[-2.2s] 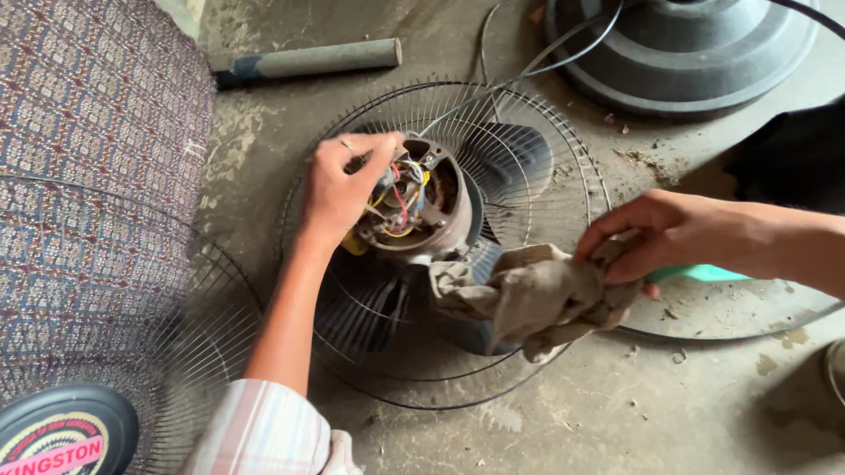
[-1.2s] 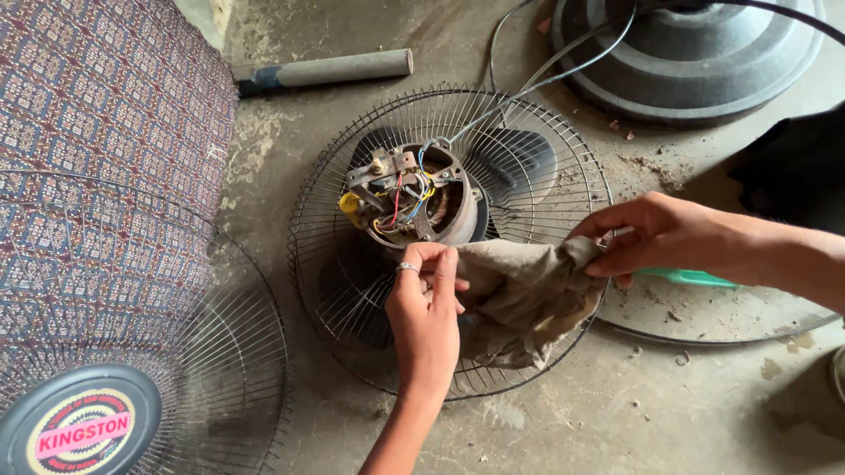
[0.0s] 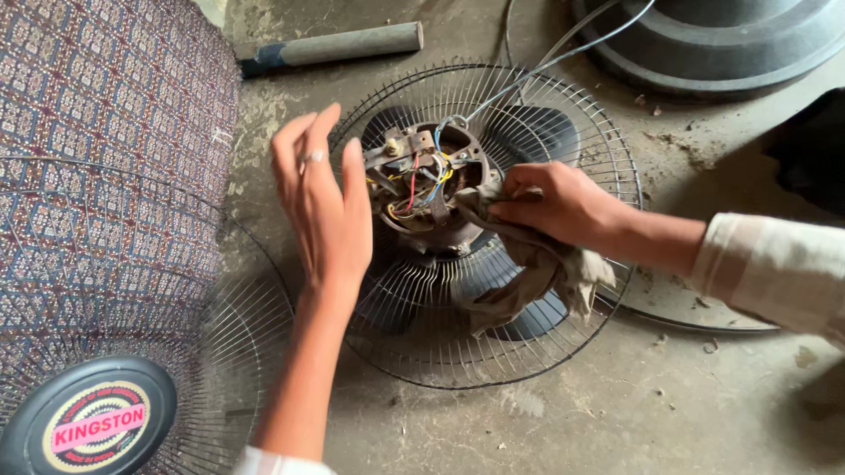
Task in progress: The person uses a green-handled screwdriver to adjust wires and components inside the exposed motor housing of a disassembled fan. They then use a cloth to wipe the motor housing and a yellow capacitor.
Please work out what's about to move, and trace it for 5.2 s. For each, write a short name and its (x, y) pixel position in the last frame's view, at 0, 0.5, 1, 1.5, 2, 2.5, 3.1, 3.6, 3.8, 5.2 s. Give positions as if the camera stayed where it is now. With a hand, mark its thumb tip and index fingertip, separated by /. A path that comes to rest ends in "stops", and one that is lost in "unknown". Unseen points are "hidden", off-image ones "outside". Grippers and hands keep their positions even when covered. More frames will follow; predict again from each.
grey-beige cloth: (541, 268) (521, 258) (521, 238) (556, 227) (573, 226) (548, 275) (571, 221) (587, 193) (584, 205) (519, 292)
green-handled blade tool: hidden hidden hidden (601, 218) hidden hidden hidden hidden hidden (493, 266)
yellow capacitor: hidden hidden hidden hidden hidden (392, 128) (396, 123) (435, 115) (446, 110) (473, 126)
left hand: (350, 145)/(337, 113) (397, 114)/(406, 140) (401, 118)/(408, 153) (398, 120)/(399, 110) (405, 114)/(402, 109) (404, 119)/(409, 101) (405, 121)/(417, 101) (424, 117)/(404, 83) (460, 145)/(459, 125) (422, 106)/(433, 99)
right hand: (501, 213)/(506, 205) (474, 196)/(481, 186) (473, 171)/(483, 165) (553, 165)/(557, 161) (525, 180)/(514, 160) (496, 209)/(491, 202) (496, 226)/(488, 213) (538, 150)/(519, 125) (544, 142)/(523, 123) (458, 213)/(456, 196)

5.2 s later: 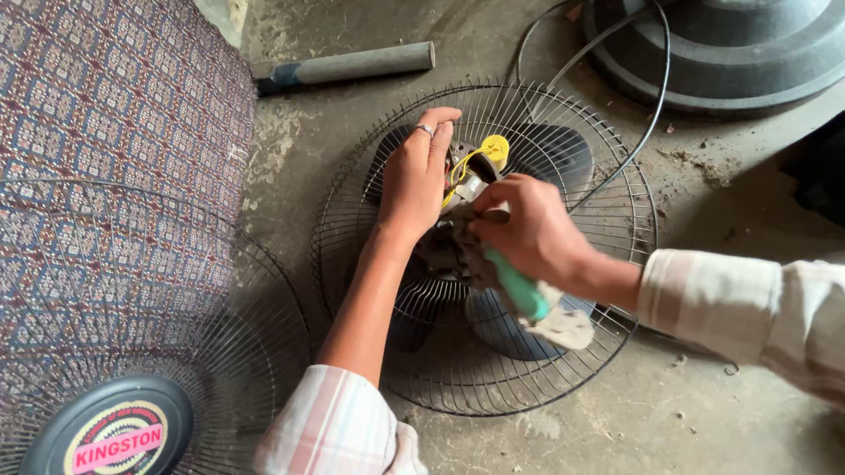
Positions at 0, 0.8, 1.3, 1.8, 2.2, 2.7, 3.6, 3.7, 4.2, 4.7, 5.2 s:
grey-beige cloth: (541, 310) (524, 303) (562, 272) (548, 306) (561, 274) (614, 258) (648, 211) (657, 209) (640, 212) (596, 272) (555, 246)
green-handled blade tool: (515, 284) (512, 268) (556, 234) (549, 289) (529, 248) (653, 219) (646, 148) (659, 141) (637, 154) (617, 246) (544, 203)
fan motor with blades and rear grille: (456, 211) (448, 217) (460, 209) (461, 207) (463, 207) (466, 200) (443, 195) (442, 197) (451, 191) (449, 184) (442, 189)
yellow capacitor: (494, 150) (494, 150) (494, 150) (494, 150) (494, 150) (494, 150) (528, 171) (528, 171) (525, 219) (512, 224) (499, 249)
left hand: (445, 124)/(455, 117) (451, 119)/(465, 112) (444, 122)/(458, 114) (445, 122)/(457, 113) (444, 124)/(455, 115) (459, 129)/(473, 115) (504, 178)/(510, 160) (510, 180)/(515, 161) (482, 201)/(511, 171) (480, 230)/(500, 217) (470, 264)/(489, 255)
right hand: (480, 230)/(477, 213) (469, 224)/(466, 206) (501, 228)/(489, 212) (468, 230)/(457, 213) (480, 231)/(463, 219) (605, 221)/(568, 192) (623, 166)/(621, 131) (635, 157)/(635, 117) (620, 169)/(613, 130) (607, 256)/(585, 225) (544, 217)/(507, 174)

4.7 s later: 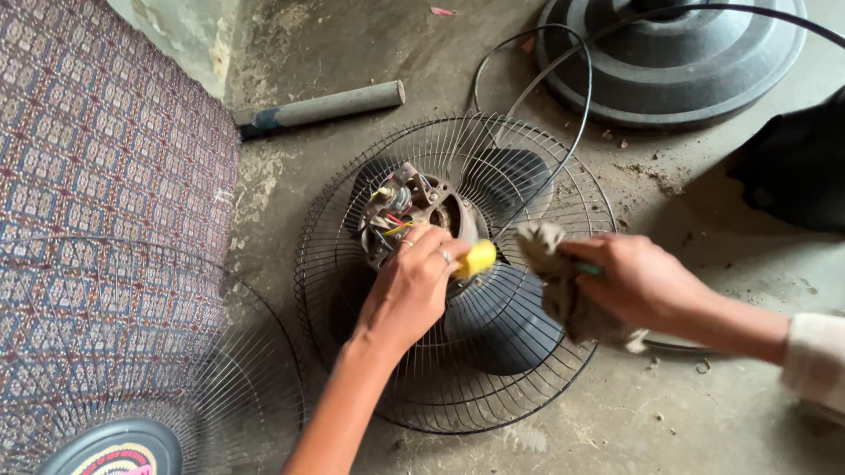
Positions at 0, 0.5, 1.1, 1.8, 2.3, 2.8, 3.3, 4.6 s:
grey-beige cloth: (568, 293) (521, 274) (499, 296) (511, 296) (498, 296) (521, 295) (529, 319) (554, 285)
green-handled blade tool: (585, 267) (507, 234) (498, 238) (487, 243) (486, 234) (485, 227) hidden hidden
fan motor with blades and rear grille: (416, 224) (413, 229) (428, 248) (431, 246) (430, 248) (435, 245) (431, 250) (438, 247)
yellow capacitor: (475, 259) (467, 283) stops
left hand: (449, 264)/(467, 250) (443, 298)/(461, 287) (413, 163)/(421, 161) (424, 177)/(425, 176) (423, 174)/(427, 175) (426, 173)/(430, 175) (423, 173)/(428, 177) (425, 172)/(433, 163)
right hand: (576, 277)/(554, 248) (508, 247)/(470, 209) (473, 254)/(455, 229) (501, 261)/(480, 232) (457, 232)/(442, 211) (503, 247)/(492, 228) (519, 269)/(480, 209) (547, 252)/(490, 181)

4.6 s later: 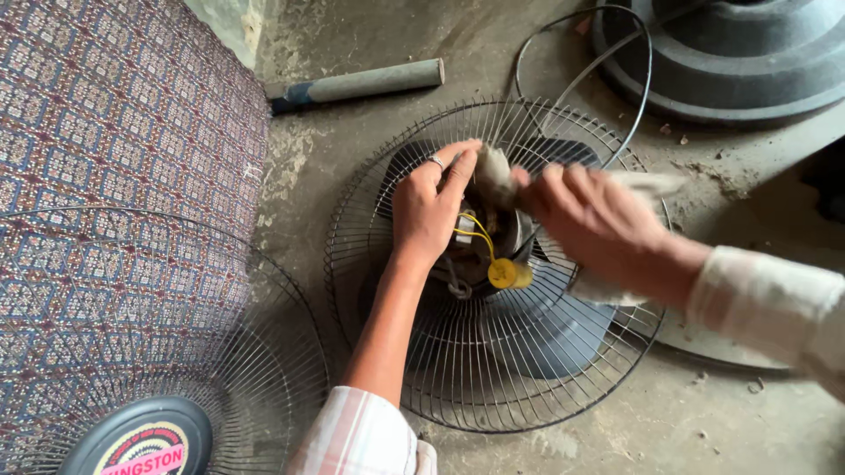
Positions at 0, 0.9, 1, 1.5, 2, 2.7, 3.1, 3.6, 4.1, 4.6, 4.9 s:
grey-beige cloth: (594, 280) (558, 240) (575, 282) (562, 277) (574, 269) (633, 261) (612, 323) (536, 344) (605, 346) (585, 329) (604, 333)
green-handled blade tool: hidden (546, 200) (547, 214) (504, 207) (504, 210) (626, 190) (691, 315) (734, 291) (654, 292) (736, 221) (731, 243)
fan motor with blades and rear grille: (469, 234) (465, 230) (467, 232) (464, 232) (466, 234) (464, 223) (447, 230) stops
left hand: (468, 153)/(474, 144) (463, 150)/(464, 128) (464, 151)/(466, 130) (463, 153)/(465, 134) (467, 155)/(471, 138) (460, 147)/(443, 112) (580, 327)/(564, 288) (482, 300)/(498, 320) (548, 316)/(546, 306) (500, 345)/(495, 349) (555, 347)/(564, 352)
right hand: (588, 244)/(532, 166) (575, 226)/(558, 201) (550, 227)/(535, 202) (524, 212)/(518, 206) (529, 212)/(520, 209) (610, 200)/(604, 182) (647, 266)/(627, 253) (679, 268)/(669, 246) (618, 313)/(638, 305) (741, 239)/(761, 240) (675, 324)/(649, 268)

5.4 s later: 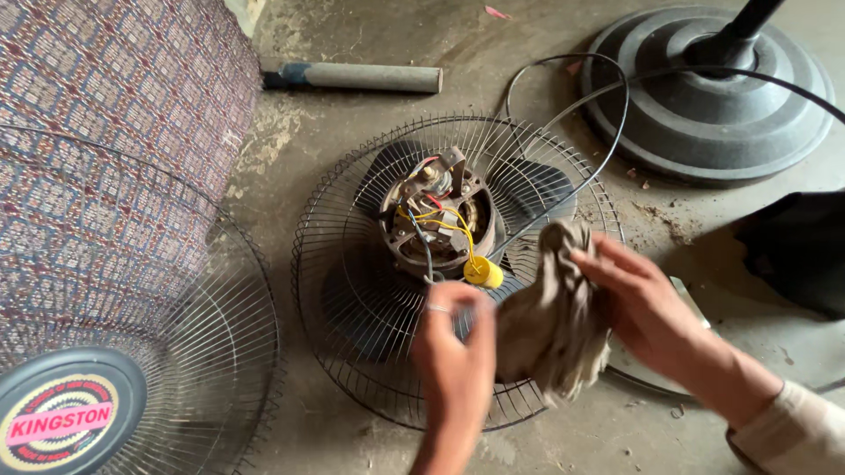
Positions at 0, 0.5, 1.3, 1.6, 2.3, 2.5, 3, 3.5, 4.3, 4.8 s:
grey-beige cloth: (554, 317) (533, 173) (502, 206) (523, 171) (524, 250) (525, 210) (559, 241) (470, 206) (523, 239) (536, 284)
left hand: (483, 305)/(474, 298) (398, 217)/(392, 186) (402, 223)/(359, 196) (403, 227)/(358, 197) (398, 226)/(359, 196) (397, 227)/(360, 197) (403, 228)/(357, 198) (403, 228)/(361, 196) (405, 227)/(363, 198) (408, 230)/(365, 206)
right hand: (579, 259)/(560, 243) (476, 226)/(464, 220) (499, 202)/(488, 194) (489, 207)/(472, 190) (543, 235)/(523, 229) (531, 158)/(504, 144) (567, 167)/(546, 176) (486, 230)/(476, 210) (530, 221)/(499, 229) (527, 269)/(530, 275)

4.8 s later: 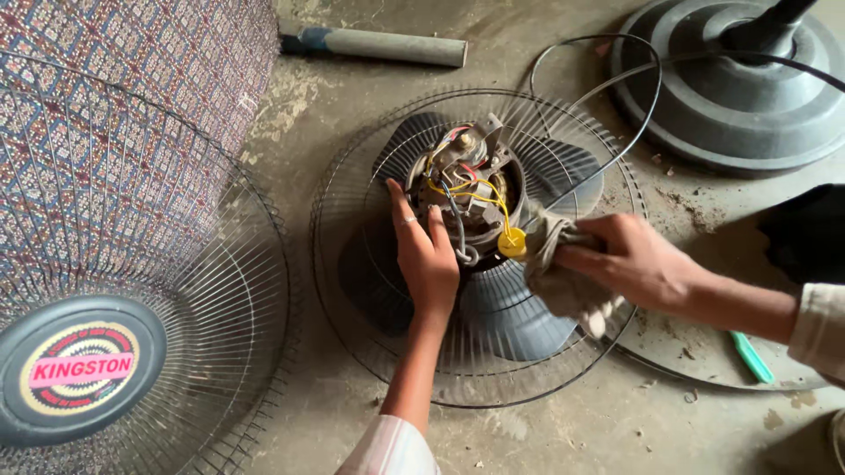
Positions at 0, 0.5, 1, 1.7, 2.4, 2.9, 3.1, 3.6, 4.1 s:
grey-beige cloth: (565, 274) (580, 257) (590, 284) (549, 278) (538, 278) (556, 282) (540, 252) (548, 295) (421, 291)
left hand: (434, 211)/(391, 183) (466, 222)/(393, 202) (460, 226)/(397, 205) (488, 259)/(481, 250) (443, 285)/(462, 282) (457, 289)/(475, 287) (479, 288)/(497, 287) (534, 305)/(541, 285) (384, 284)/(416, 268)
right hand: (558, 259)/(558, 266) (567, 215)/(580, 170) (596, 321)/(579, 297) (535, 252)/(538, 208) (539, 265)/(508, 219) (533, 265)/(538, 227) (530, 247)/(538, 217) (558, 305)/(540, 247) (521, 238)/(517, 219)

